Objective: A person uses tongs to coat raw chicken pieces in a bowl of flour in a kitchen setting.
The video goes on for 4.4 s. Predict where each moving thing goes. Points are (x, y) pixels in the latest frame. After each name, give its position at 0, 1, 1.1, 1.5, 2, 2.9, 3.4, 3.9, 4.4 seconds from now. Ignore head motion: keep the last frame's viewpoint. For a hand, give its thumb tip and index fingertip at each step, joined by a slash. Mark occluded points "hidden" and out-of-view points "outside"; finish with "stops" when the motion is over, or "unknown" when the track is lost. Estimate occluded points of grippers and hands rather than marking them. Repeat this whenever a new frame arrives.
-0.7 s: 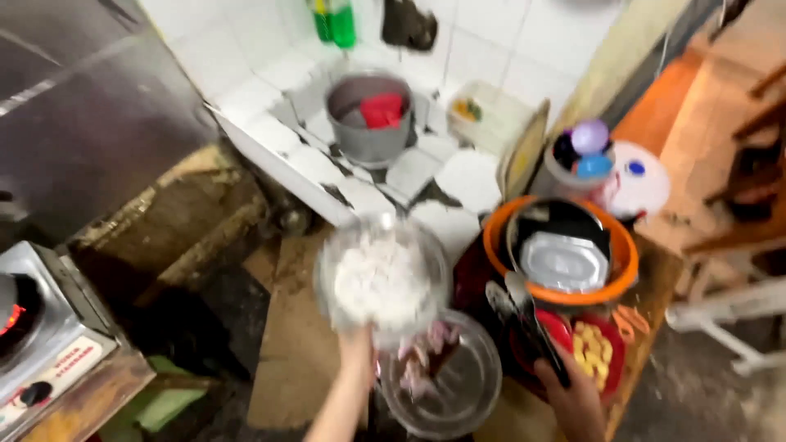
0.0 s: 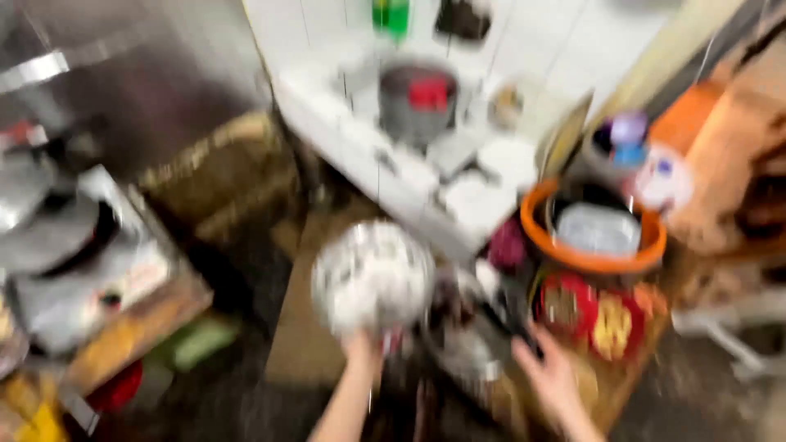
metal bowl of flour and chicken: (373, 279) (376, 310) (374, 282) (381, 302) (375, 280) (382, 277) (383, 280) (416, 283) (418, 292)
black-handled metal tongs: (506, 314) (490, 334) (495, 335) (496, 324) (489, 303) (500, 267) (484, 270) (462, 296) (434, 306)
left hand: (364, 316)/(358, 309) (361, 353)/(359, 337) (360, 323)/(349, 313) (369, 340)/(359, 323) (366, 311)/(357, 305) (372, 325)/(366, 304) (367, 322)/(354, 308) (393, 322)/(374, 302) (401, 332)/(392, 318)
right hand: (518, 346)/(527, 325) (506, 369)/(517, 348) (506, 366)/(517, 344) (507, 356)/(513, 336) (500, 333)/(511, 312) (515, 288)/(519, 269) (502, 291)/(504, 270) (477, 313)/(475, 284) (442, 322)/(444, 296)

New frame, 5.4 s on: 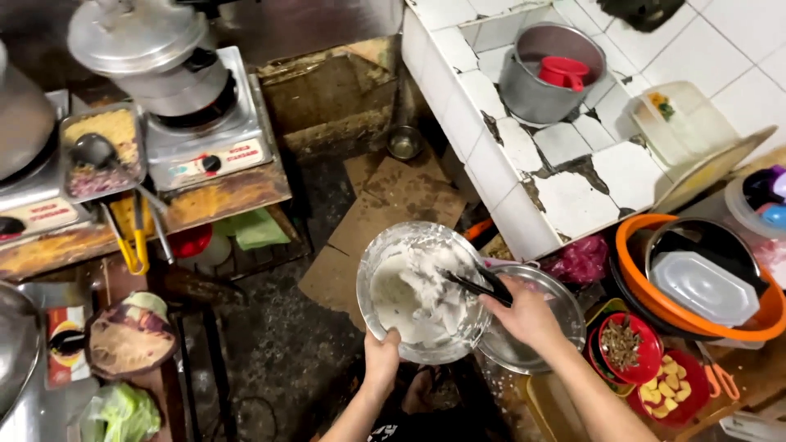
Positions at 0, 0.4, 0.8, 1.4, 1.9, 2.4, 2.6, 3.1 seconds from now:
metal bowl of flour and chicken: (425, 292) (410, 305) (382, 307) (387, 314) (388, 310) (398, 291) (399, 283) (478, 254)
black-handled metal tongs: (476, 282) (410, 316) (444, 339) (433, 354) (431, 316) (437, 335) (472, 315) (562, 308)
left hand: (393, 331)/(385, 306) (380, 345)/(366, 317) (355, 359)/(350, 326) (355, 358)/(353, 327) (354, 355)/(353, 320) (368, 331)/(368, 317) (378, 323)/(370, 308) (443, 283)/(434, 272)
right hand: (481, 295)/(499, 275) (409, 330)/(419, 301) (448, 359)/(467, 324) (435, 380)/(445, 334) (434, 332)/(447, 308) (435, 358)/(447, 321) (467, 340)/(487, 308) (551, 329)/(574, 304)

